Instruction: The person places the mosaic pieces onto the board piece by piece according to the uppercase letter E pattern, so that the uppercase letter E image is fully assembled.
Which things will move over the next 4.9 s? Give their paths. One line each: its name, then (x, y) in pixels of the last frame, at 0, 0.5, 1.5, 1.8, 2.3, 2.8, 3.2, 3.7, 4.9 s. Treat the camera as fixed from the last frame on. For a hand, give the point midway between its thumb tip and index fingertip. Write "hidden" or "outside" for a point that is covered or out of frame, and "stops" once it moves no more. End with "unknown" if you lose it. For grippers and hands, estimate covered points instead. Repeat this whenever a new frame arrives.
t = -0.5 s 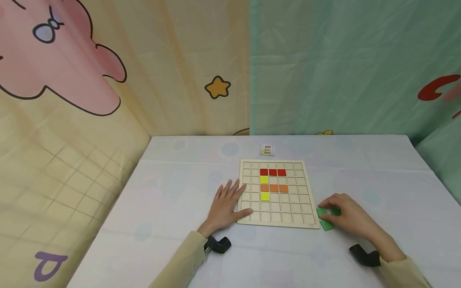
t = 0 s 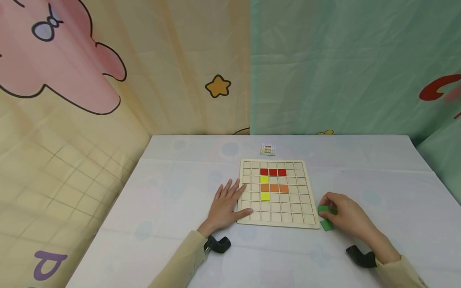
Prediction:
green square mosaic tile: (323, 209) (303, 208) (265, 206) stops
green square mosaic tile: (327, 226) (327, 226) (327, 226) (327, 226) (327, 226) (327, 226) (326, 220) (327, 217) (276, 206)
right hand: (321, 212) (301, 212) (266, 208) (267, 211) (278, 218) (321, 233) (322, 224) (323, 221) (276, 209)

